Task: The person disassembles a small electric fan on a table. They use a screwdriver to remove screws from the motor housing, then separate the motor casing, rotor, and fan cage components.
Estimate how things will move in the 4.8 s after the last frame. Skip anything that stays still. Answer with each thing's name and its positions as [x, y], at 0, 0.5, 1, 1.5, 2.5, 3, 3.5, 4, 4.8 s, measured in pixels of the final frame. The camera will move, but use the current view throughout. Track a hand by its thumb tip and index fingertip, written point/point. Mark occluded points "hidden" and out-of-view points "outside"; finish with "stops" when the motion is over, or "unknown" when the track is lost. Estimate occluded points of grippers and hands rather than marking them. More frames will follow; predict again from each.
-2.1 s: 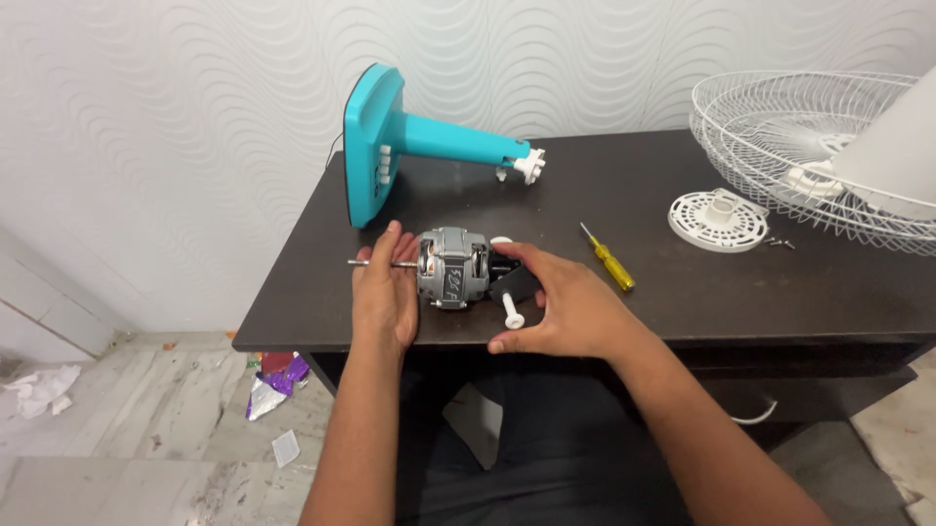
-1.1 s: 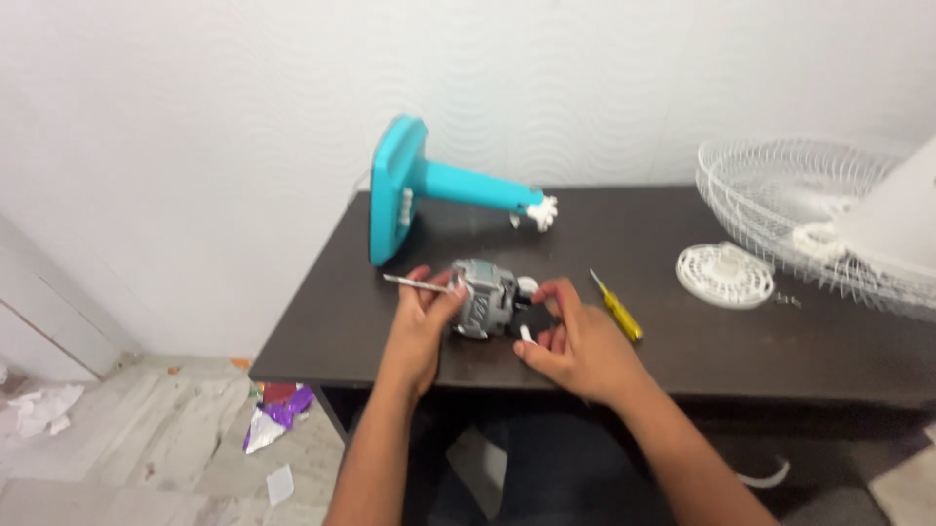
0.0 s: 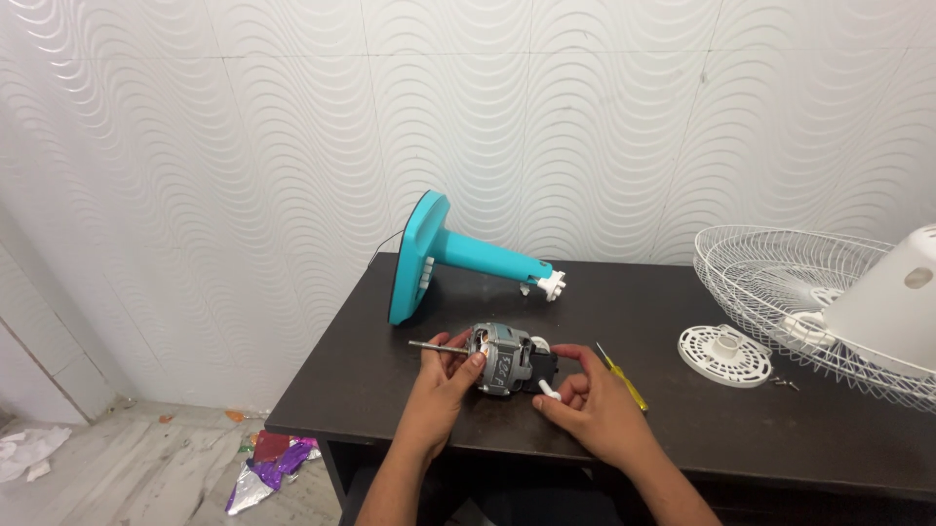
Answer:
grey metal fan motor: [503, 359] [504, 361] [502, 363] [492, 359] [485, 341] [485, 336] [495, 334] stops
white knob pin with black cover plate: [546, 386] [562, 398] [572, 379] [677, 380] [648, 362] stops
yellow screwdriver: [624, 381] [624, 381] [624, 381] [624, 381] [617, 392] [592, 388] [542, 384] [541, 391] [540, 392]
small white plastic crank wheel: [538, 343] [541, 345] [541, 346] [538, 353] [501, 378] [494, 368] [473, 369] stops
left hand: [478, 353]/[448, 332] [480, 355]/[453, 335] [475, 359]/[448, 338] [457, 355]/[422, 333] [463, 354]/[455, 323] [494, 368]/[450, 320] [463, 370]/[461, 330] [463, 361]/[461, 332] [464, 362]/[459, 335]
right hand: [539, 403]/[554, 355] [556, 406]/[559, 394] [612, 371]/[600, 367] [684, 395]/[698, 389] [616, 402]/[620, 380] [605, 388]/[597, 392] [529, 380]/[528, 373] [522, 392]/[523, 383] [524, 391]/[525, 384]

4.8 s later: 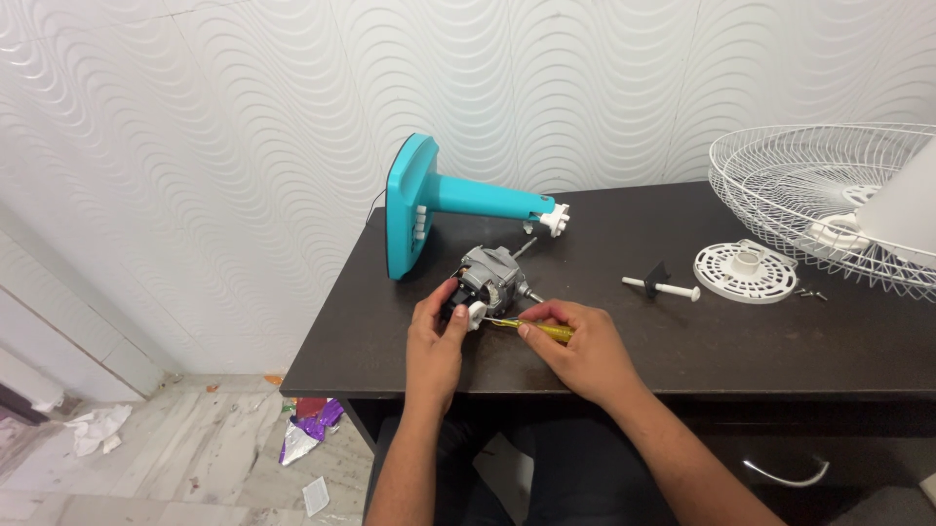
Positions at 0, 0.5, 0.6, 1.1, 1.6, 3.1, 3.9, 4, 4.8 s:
yellow screwdriver: [538, 329] [537, 320] [539, 322] [541, 322] [536, 326] [506, 318] [532, 311] [534, 311] [542, 314]
left hand: [462, 308]/[455, 282] [472, 314]/[450, 275] [473, 314]/[451, 278] [478, 315]/[454, 280] stops
right hand: [524, 330]/[525, 322] [527, 316]/[518, 312] [528, 320]/[520, 314] [530, 322]/[524, 308] [525, 327]/[524, 310] [514, 334]/[511, 312] [531, 300]/[522, 296] [536, 299]/[529, 304] [533, 305]/[531, 309]

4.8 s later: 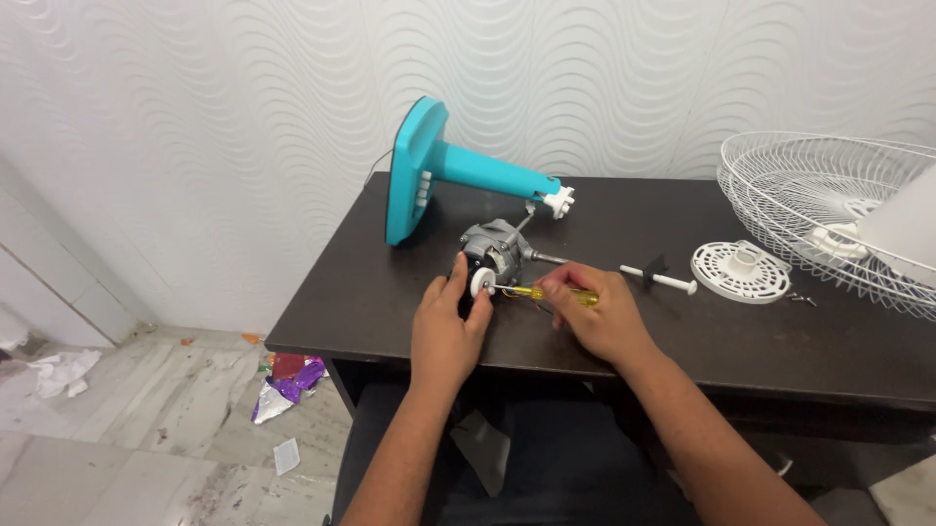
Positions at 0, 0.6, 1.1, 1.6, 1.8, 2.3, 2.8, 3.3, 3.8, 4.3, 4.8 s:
yellow screwdriver: [550, 294] [568, 284] [557, 294] [620, 296] stops
small white plastic crank wheel: [483, 282] [481, 286] [488, 281] [503, 293] [506, 297] [510, 296] stops
left hand: [485, 295]/[461, 255] [483, 300]/[459, 260] [492, 295]/[463, 257] [502, 314]/[489, 260] [505, 316]/[493, 264] [506, 316]/[496, 263] stops
right hand: [543, 284]/[539, 287] [576, 255]/[565, 273] [524, 292]/[545, 285] [513, 302]/[520, 297] [515, 306]/[524, 299] stops

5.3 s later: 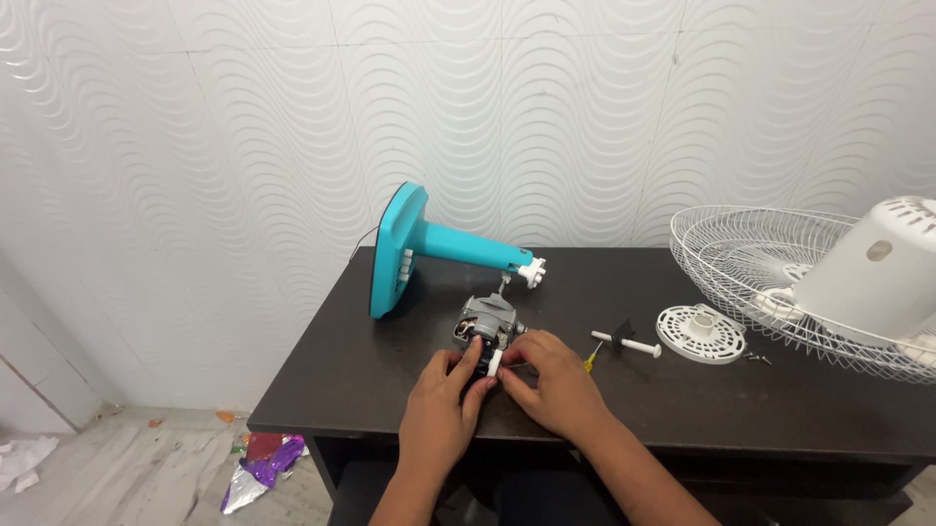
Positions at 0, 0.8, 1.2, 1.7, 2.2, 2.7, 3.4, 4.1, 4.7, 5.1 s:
grey metal fan motor: [487, 323] [489, 326] [495, 324] [496, 325] [492, 327] [499, 323] [506, 317] [504, 317] stops
small metal screw: hidden hidden hidden hidden [509, 366] [620, 367] [765, 380] [768, 384] [757, 355] hidden
right hand: [504, 374]/[511, 364] [503, 372]/[511, 364] [506, 373]/[513, 363] [505, 376]/[514, 361] [511, 373]/[519, 361] [622, 370]/[627, 361] [766, 386]/[777, 382] [739, 431]/[756, 402] [707, 396]/[746, 368] [704, 389]/[734, 358]

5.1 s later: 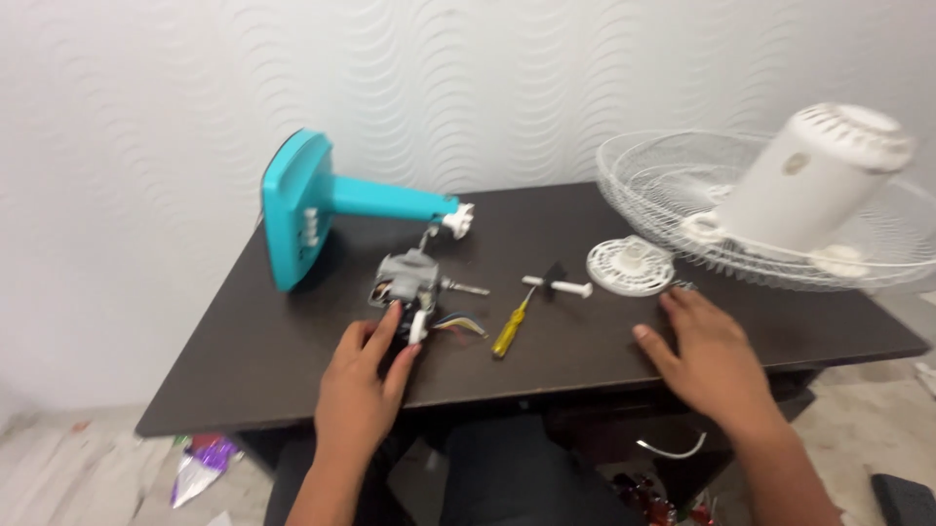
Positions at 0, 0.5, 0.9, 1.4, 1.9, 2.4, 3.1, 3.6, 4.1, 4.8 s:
grey metal fan motor: [407, 283] [426, 264] [421, 258] [387, 287] [387, 287] [387, 287] [377, 283] [396, 304] [396, 286] [397, 287]
small white plastic crank wheel: [418, 327] [422, 305] [417, 295] [386, 324] [386, 324] [386, 324] [368, 325] [395, 352] [386, 332] [393, 344]
left hand: [414, 349]/[396, 305] [414, 342]/[401, 291] [418, 337]/[405, 276] [379, 372]/[342, 333] [356, 496]/[335, 501] outside [351, 280]/[360, 304] [382, 321]/[364, 313] [376, 304]/[371, 317] [375, 304]/[372, 319]
right hand: [639, 329]/[668, 293] [483, 322]/[483, 309] [421, 348]/[419, 335] [402, 395]/[386, 345] [422, 382]/[407, 334] [411, 373]/[396, 321] [410, 382]/[405, 347] [402, 343]/[420, 330] [387, 339]/[404, 316] [387, 354]/[402, 326]

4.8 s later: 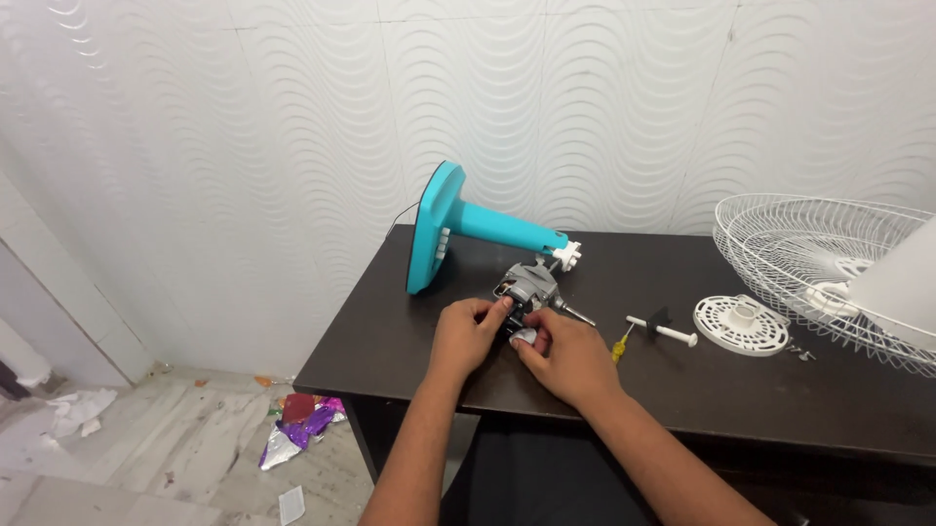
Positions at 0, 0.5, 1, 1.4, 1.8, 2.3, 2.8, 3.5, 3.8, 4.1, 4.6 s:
small white plastic crank wheel: [524, 338] [519, 354] [511, 353] [547, 360] hidden hidden hidden hidden hidden hidden hidden
right hand: [516, 346]/[529, 325] [534, 354]/[529, 349] [532, 351]/[531, 338] [528, 355]/[525, 344] [524, 365]/[530, 356] [525, 363]/[530, 356] [515, 372]/[527, 370] [728, 265]/[710, 281] [727, 271]/[710, 298] [752, 275]/[710, 308] [717, 286]/[700, 322]

